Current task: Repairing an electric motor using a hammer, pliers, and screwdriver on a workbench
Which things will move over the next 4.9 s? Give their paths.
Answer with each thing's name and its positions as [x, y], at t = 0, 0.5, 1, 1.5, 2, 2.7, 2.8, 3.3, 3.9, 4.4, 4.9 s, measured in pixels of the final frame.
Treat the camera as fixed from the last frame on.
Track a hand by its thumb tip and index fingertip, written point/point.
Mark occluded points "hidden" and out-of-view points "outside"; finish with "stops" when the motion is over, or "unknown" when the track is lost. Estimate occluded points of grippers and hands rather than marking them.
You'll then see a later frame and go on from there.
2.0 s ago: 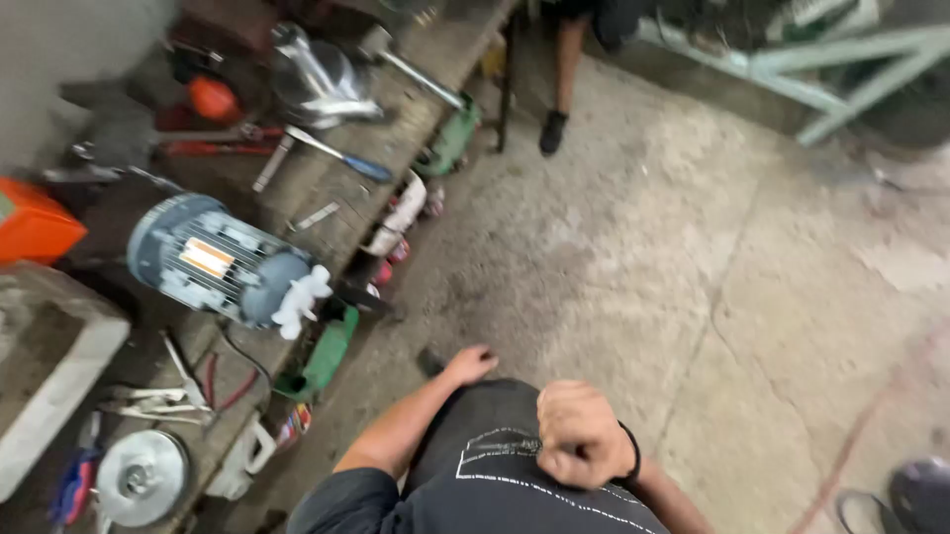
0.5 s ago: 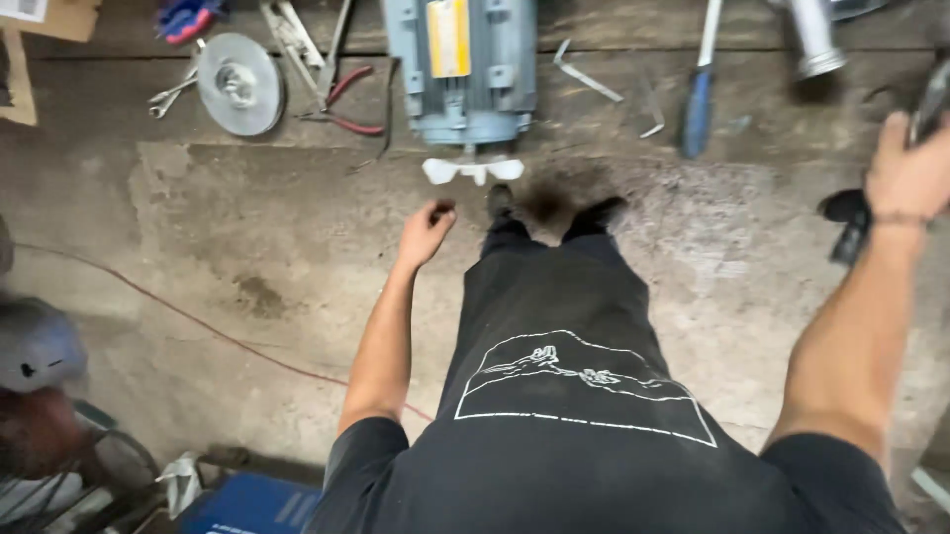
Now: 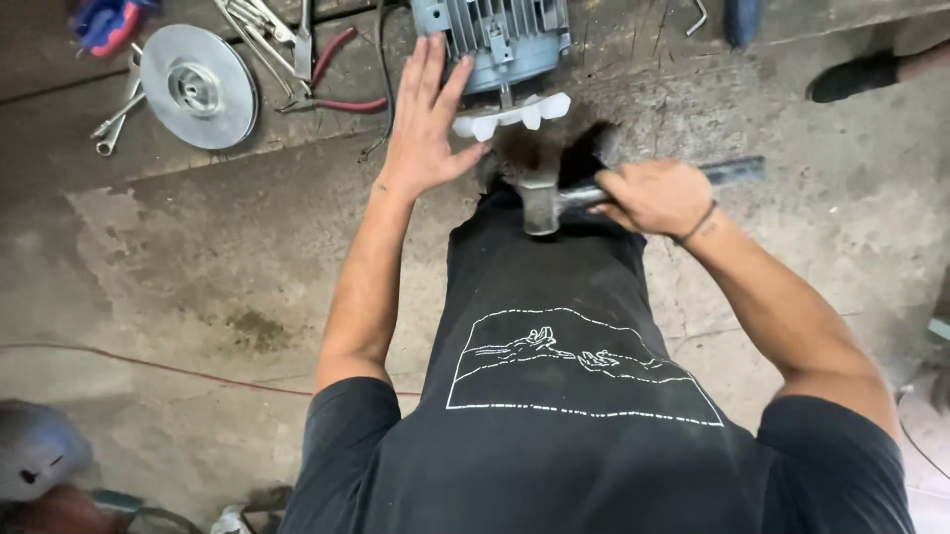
metal-handled club hammer: [609, 191] [586, 144] [582, 147] [591, 161] [584, 132] [586, 129] [587, 143] [607, 149] [604, 140] [605, 146] [602, 158]
left hand: [491, 143]/[466, 60] [481, 132]/[471, 58] [464, 128]/[470, 59] [458, 125]/[469, 58] [451, 126]/[469, 59] [448, 124]/[469, 57] [447, 122]/[468, 56] [451, 128]/[440, 112] [464, 121]/[464, 117] stops
right hand: [594, 207]/[615, 179] [569, 167]/[598, 142] [567, 173]/[598, 145] [573, 176]/[598, 151] [567, 159]/[599, 125] [570, 162]/[603, 133] [572, 171]/[602, 140] [591, 169]/[616, 145] [589, 164]/[616, 139] [588, 169]/[616, 145] [587, 173]/[612, 148]

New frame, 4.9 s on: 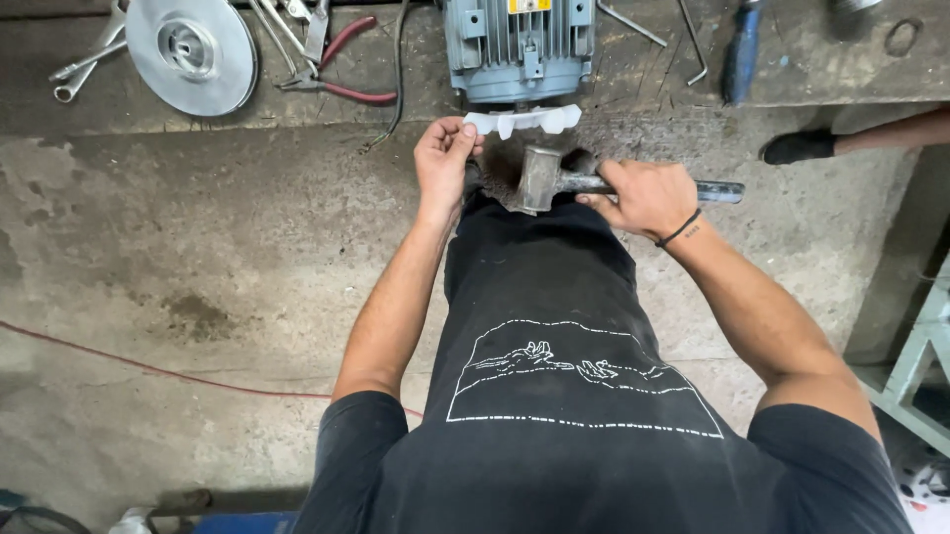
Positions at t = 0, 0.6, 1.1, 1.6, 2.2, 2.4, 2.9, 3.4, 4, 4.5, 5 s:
metal-handled club hammer: [606, 184] [601, 176] [603, 188] [592, 188] [592, 190] [587, 188] stops
left hand: [469, 123]/[468, 121] [496, 133]/[489, 128] [456, 143]/[457, 140] [475, 132]/[478, 137] [474, 132]/[475, 138] [475, 132]/[475, 138] [474, 133]/[475, 142] [486, 136]/[491, 131] [477, 130]/[475, 124] [461, 135]/[456, 131] [473, 131]/[468, 141]
right hand: [585, 197]/[610, 176] [580, 194]/[606, 175] [583, 203]/[608, 183] [573, 201]/[597, 183] [572, 204]/[597, 188] [570, 198]/[595, 183] [561, 199]/[589, 182] [562, 203]/[592, 196] [562, 203]/[600, 197] [562, 200]/[594, 187] [559, 197]/[591, 189]

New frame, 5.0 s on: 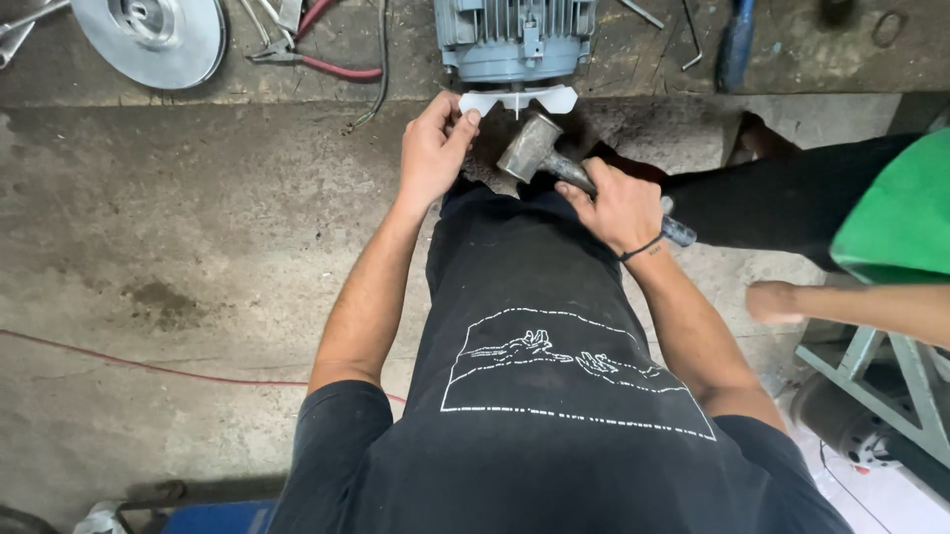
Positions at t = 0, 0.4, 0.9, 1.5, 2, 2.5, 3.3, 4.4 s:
metal-handled club hammer: [580, 179] [580, 187] [582, 176] [576, 187] [601, 179] [592, 172] [669, 149] hidden
white plastic motor fan: [517, 99] [515, 106] [519, 94] [517, 105] [517, 100] [518, 108] [507, 121] [507, 121]
left hand: [473, 116]/[468, 127] [474, 115]/[468, 127] [474, 116]/[467, 122] [473, 115]/[467, 131] [475, 113]/[470, 129] [477, 112]/[473, 129] [614, 178]/[614, 159] unknown
right hand: [559, 186]/[590, 179] [560, 190]/[590, 180] [563, 189]/[586, 179] [559, 193]/[585, 184] [574, 188]/[612, 179] [568, 182]/[607, 172] [650, 152]/[674, 153] outside

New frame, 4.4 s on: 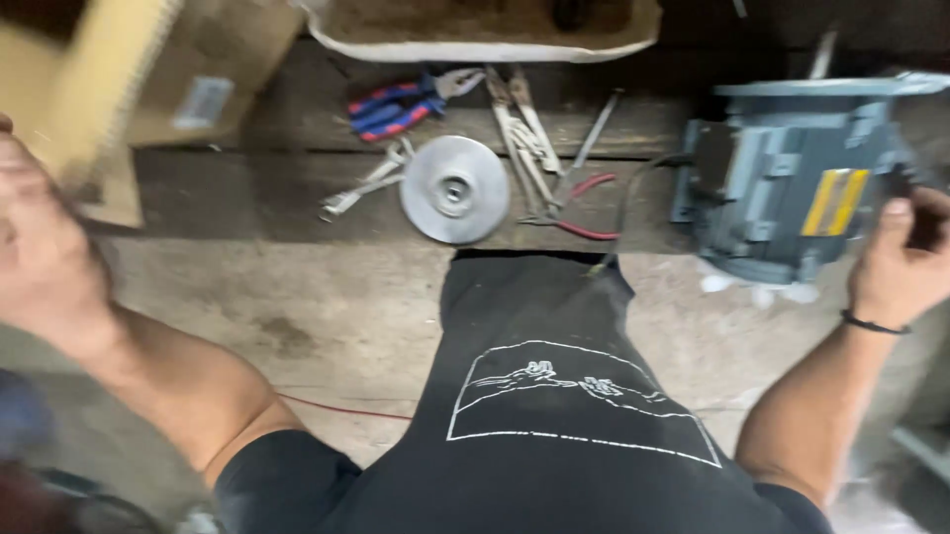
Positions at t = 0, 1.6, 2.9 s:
dirty white plastic parts tray: [482, 22] outside outside
right hand: [901, 202]/[908, 194] [764, 190]/[797, 217] [765, 108]/[881, 86]

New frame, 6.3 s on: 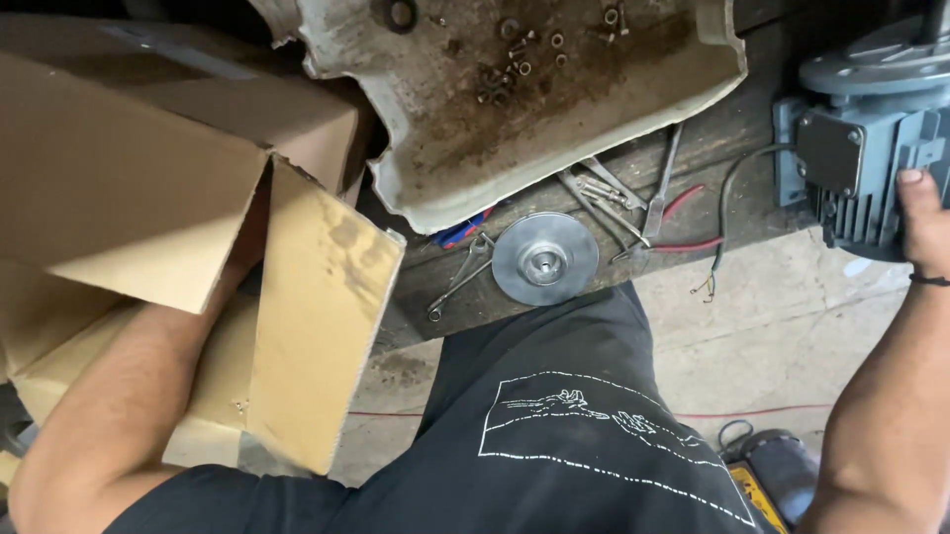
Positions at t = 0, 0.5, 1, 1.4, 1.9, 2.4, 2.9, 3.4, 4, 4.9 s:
dirty white plastic parts tray: [520, 82] [520, 82] [520, 82] [520, 82] [526, 90] [588, 89] [596, 102] stops
right hand: [912, 170]/[904, 161] [901, 158]/[900, 167] [905, 159]/outside [916, 172]/outside [918, 170]/outside [914, 150]/outside [917, 145]/outside [904, 148]/outside [914, 146]/outside [706, 298]/[696, 266]

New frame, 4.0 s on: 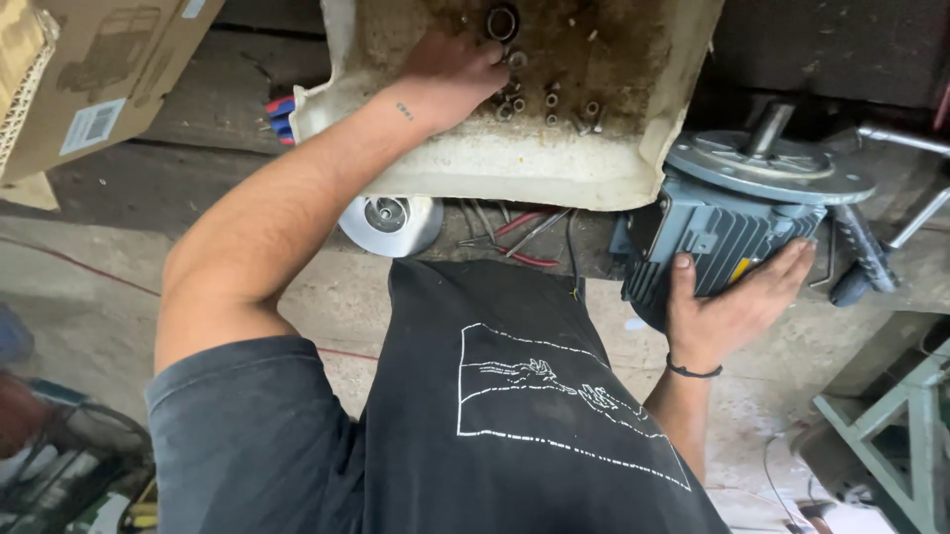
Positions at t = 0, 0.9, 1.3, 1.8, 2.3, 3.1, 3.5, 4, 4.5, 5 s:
red-handled circlip pliers: [508, 243] [508, 243] [514, 248] [549, 419] [514, 449] [526, 453] [574, 432] [628, 430] [653, 425] [664, 423]
small metal circlip: hidden [430, 315] [389, 269] [420, 295] [503, 390] [543, 460] [587, 432] [628, 429] [649, 438] [660, 440]
left hand: [460, 84]/[485, 76] [428, 313]/[428, 299] [381, 275]/[400, 256] [417, 292]/[423, 291] [502, 397]/[504, 392] [539, 453]/[547, 460] [584, 432]/[589, 432] [623, 430]/[631, 427] [642, 438]/[652, 435] [653, 440]/[660, 438]
right hand: [683, 258]/[799, 241] [505, 319]/[509, 288] [458, 265]/[457, 255] [583, 482]/[600, 444] [514, 459]/[515, 445] [520, 474]/[515, 447] [568, 458]/[565, 428] [629, 455]/[620, 427] [667, 452]/[647, 434] [676, 449]/[673, 439]

